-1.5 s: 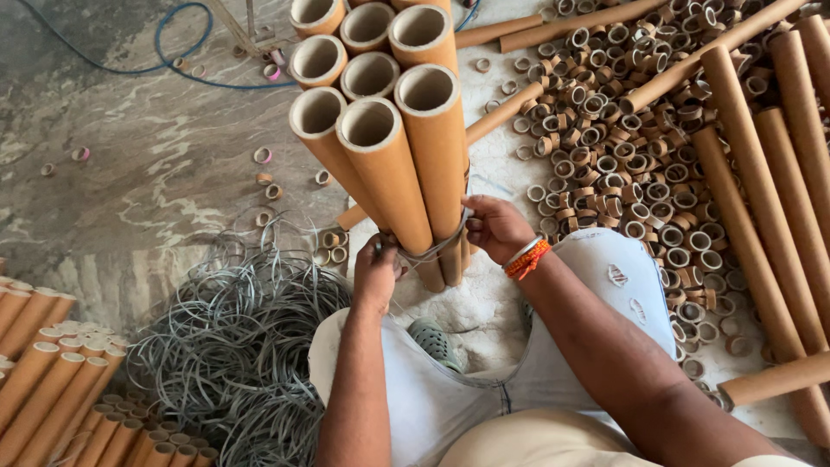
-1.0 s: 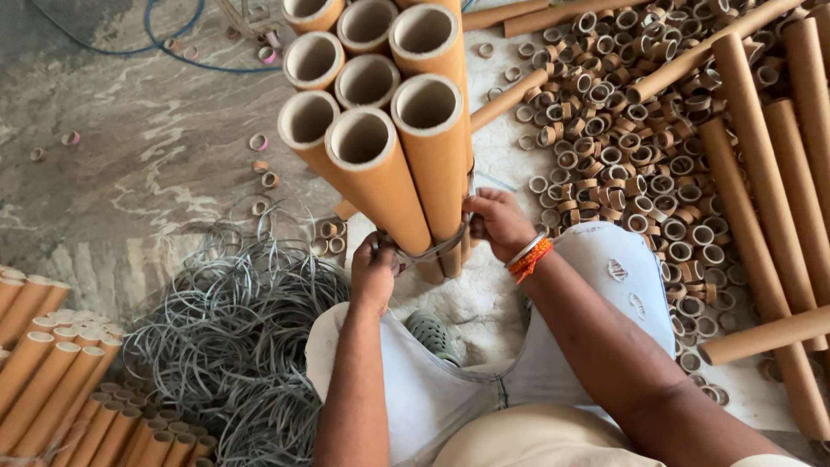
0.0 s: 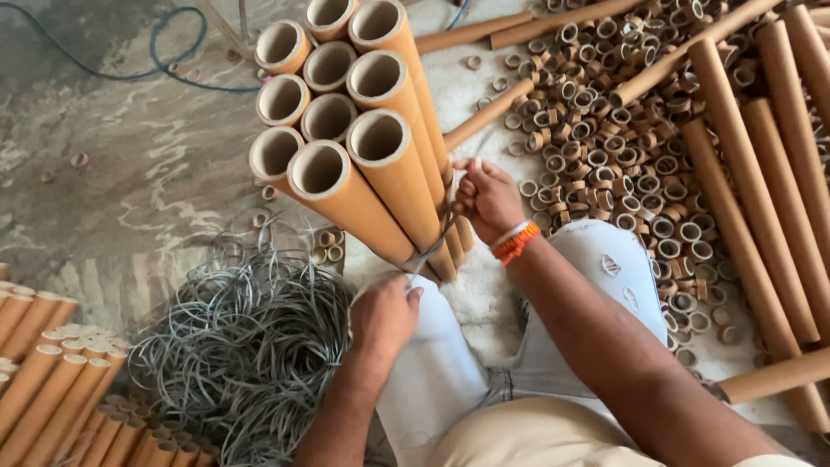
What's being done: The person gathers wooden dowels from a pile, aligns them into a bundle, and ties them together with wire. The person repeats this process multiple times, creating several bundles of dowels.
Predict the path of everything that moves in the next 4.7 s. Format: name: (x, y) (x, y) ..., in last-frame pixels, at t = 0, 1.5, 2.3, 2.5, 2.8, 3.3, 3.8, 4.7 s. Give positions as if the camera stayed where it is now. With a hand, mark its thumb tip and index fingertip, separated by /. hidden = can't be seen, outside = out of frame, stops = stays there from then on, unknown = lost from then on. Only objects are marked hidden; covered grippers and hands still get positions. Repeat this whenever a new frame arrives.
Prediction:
bundle of cardboard tubes: (367, 153) (333, 161) (350, 138) (354, 136) (351, 141) (340, 153) (322, 165) (331, 158)
grey tying strap: (434, 244) (419, 245) (426, 228) (428, 229) (427, 233) (423, 242) (411, 248) (425, 248)
left hand: (417, 288)/(402, 286) (450, 305)/(455, 296) (440, 291)/(430, 301) (436, 292)/(425, 301) (430, 273)/(442, 277) (447, 288)/(454, 293) (467, 318)/(458, 317) (427, 274)/(429, 244)
right hand: (473, 159)/(460, 166) (438, 163)/(432, 175) (453, 142)/(446, 144) (452, 126)/(448, 136) (441, 287)/(435, 282) (442, 243)/(433, 246) (437, 262)/(420, 250) (438, 260)/(436, 261)

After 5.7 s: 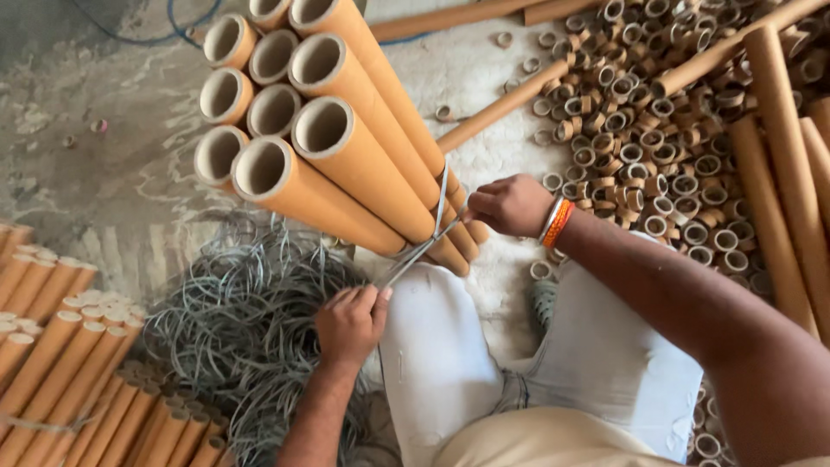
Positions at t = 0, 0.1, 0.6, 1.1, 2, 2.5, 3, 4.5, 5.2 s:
bundle of cardboard tubes: (340, 145) (340, 144) (340, 142) (349, 136) (340, 131) (338, 137) (338, 140) (379, 112) (391, 152)
grey tying strap: (433, 239) (433, 239) (434, 246) (441, 241) (440, 235) (443, 237) (441, 243) (454, 214) (447, 241)
left hand: (387, 290)/(373, 303) (391, 300)/(380, 305) (469, 362)/(466, 303) (411, 323)/(458, 278) (433, 275)/(438, 259) (441, 276)/(442, 237) (431, 270)/(427, 272) (458, 257)/(456, 265) (409, 98)/outside
right hand: (467, 224)/(478, 215) (466, 220)/(478, 213) (447, 283)/(421, 264) (445, 285)/(432, 266) (459, 251)/(441, 257) (460, 245)/(461, 264) (455, 281)/(449, 276) (494, 107)/(475, 120) (468, 206)/(477, 224)

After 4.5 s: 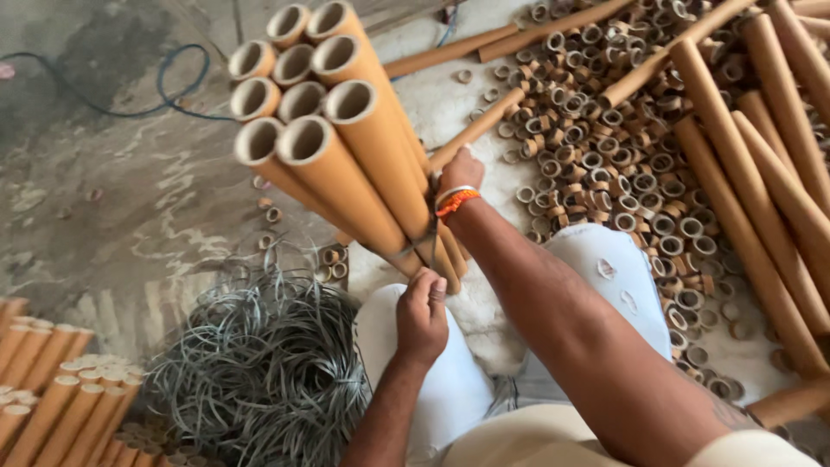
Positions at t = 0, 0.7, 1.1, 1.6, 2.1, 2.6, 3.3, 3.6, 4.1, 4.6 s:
bundle of cardboard tubes: (357, 153) (369, 185) (374, 192) (410, 213) (395, 187) (393, 197) (392, 189) (401, 192) (405, 190) (304, 328)
grey tying strap: (431, 236) (427, 261) (444, 277) (444, 277) (444, 277) (444, 277) (438, 274) (452, 272) (443, 291) (412, 304)
left hand: (440, 277)/(440, 284) (371, 135)/(273, 61) (354, 171)/(356, 94) (428, 211)/(437, 134) (288, 91)/outside (438, 134)/(399, 34) (432, 293)/(368, 261) (440, 290)/(379, 267) (455, 287)/(384, 259) (409, 322)/(360, 280)
right hand: (462, 140)/(447, 152) (447, 230)/(457, 246) (480, 181)/(469, 193) (462, 177)/(455, 183) (457, 180)/(447, 179) (455, 177)/(446, 176) (450, 173)/(440, 177) (449, 172)/(439, 179) (444, 176)/(437, 167) (386, 221)/(384, 195)

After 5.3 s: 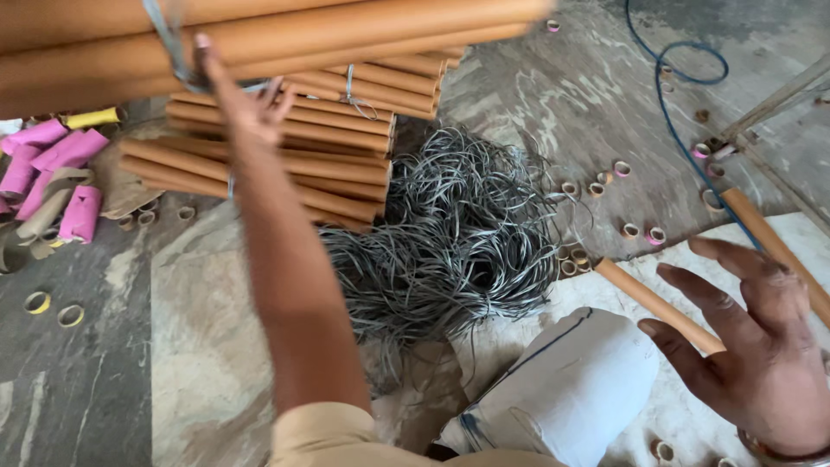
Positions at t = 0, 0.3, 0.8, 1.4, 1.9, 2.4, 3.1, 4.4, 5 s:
bundle of cardboard tubes: (246, 39) (228, 89) hidden hidden hidden hidden hidden hidden hidden
grey tying strap: (171, 45) (185, 84) hidden hidden hidden hidden hidden hidden hidden
left hand: (207, 49)/(221, 76) (310, 128)/(318, 138) (672, 395)/(702, 378) outside (570, 355)/(568, 337) (551, 345)/(550, 329) (619, 376)/(630, 359) outside outside
right hand: (650, 326)/(665, 270) (649, 332)/(668, 280) (700, 409)/(729, 378) outside outside outside outside outside outside

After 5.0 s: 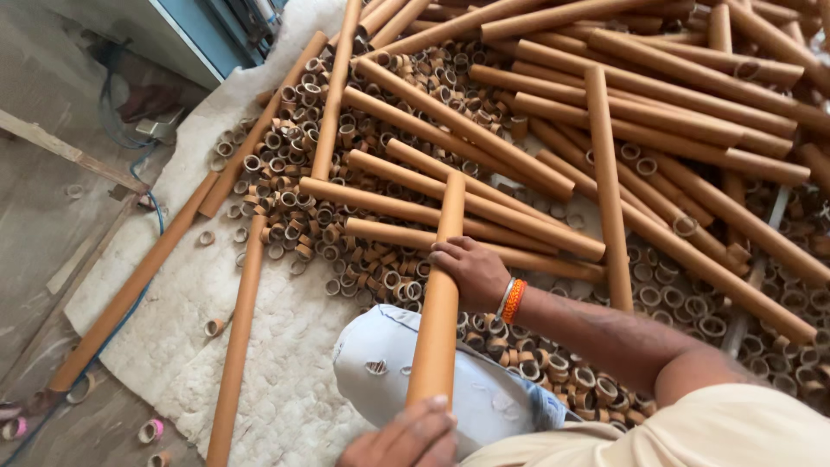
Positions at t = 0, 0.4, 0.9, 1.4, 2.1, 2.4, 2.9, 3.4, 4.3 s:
long brown cardboard tube: (441, 298) (450, 217) (400, 286) (474, 216) (449, 349) (457, 285) (413, 329) (469, 207) (592, 195)
left hand: (437, 441)/(446, 432) (503, 325)/(480, 305) (456, 421)/(431, 401) (507, 340)/(473, 321) outside (496, 412)/(461, 391) (344, 426)/(335, 405) (494, 339)/(467, 322) (595, 274)/(587, 274)
right hand: (441, 293)/(431, 263) (445, 199)/(439, 172) (400, 263)/(393, 234) (466, 208)/(460, 182) (446, 332)/(436, 299) (449, 254)/(446, 227) (418, 292)/(423, 265) (457, 190)/(459, 164) (564, 194)/(575, 168)

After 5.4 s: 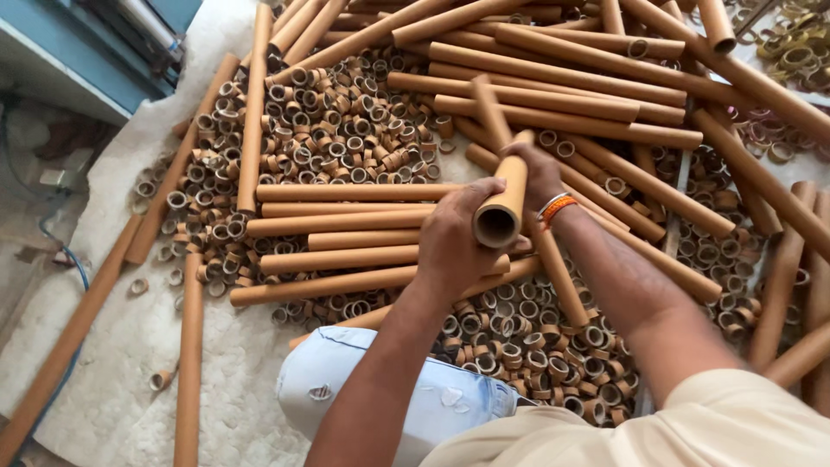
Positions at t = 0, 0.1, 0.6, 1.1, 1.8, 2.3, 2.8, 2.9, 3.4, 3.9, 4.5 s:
long brown cardboard tube: (507, 188) (506, 199) (396, 299) (268, 349) (386, 239) (341, 235) (183, 355) (214, 376) (279, 387) (279, 375) (287, 388)
long brown cardboard tube: (396, 313) (396, 313) hidden hidden (272, 418) (289, 407) (300, 400) (303, 400) (304, 394) (302, 384) (301, 398)
left hand: (542, 230)/(500, 174) (540, 230)/(493, 176) (407, 376)/(319, 315) outside (336, 431)/(325, 451) (357, 432)/(353, 447) (360, 424)/(360, 433) (356, 422)/(354, 431) (367, 413)/(365, 423) (376, 400)/(377, 413) (377, 409)/(376, 419)
right hand: (501, 168)/(500, 151) (484, 184)/(481, 170) (403, 294)/(402, 261) (225, 323)/(186, 321) (423, 266)/(445, 241) (417, 268)/(416, 273) (239, 380)/(256, 361) (274, 412)/(284, 388) (349, 411)/(353, 391) (352, 407)/(342, 378) (349, 403)/(349, 387)

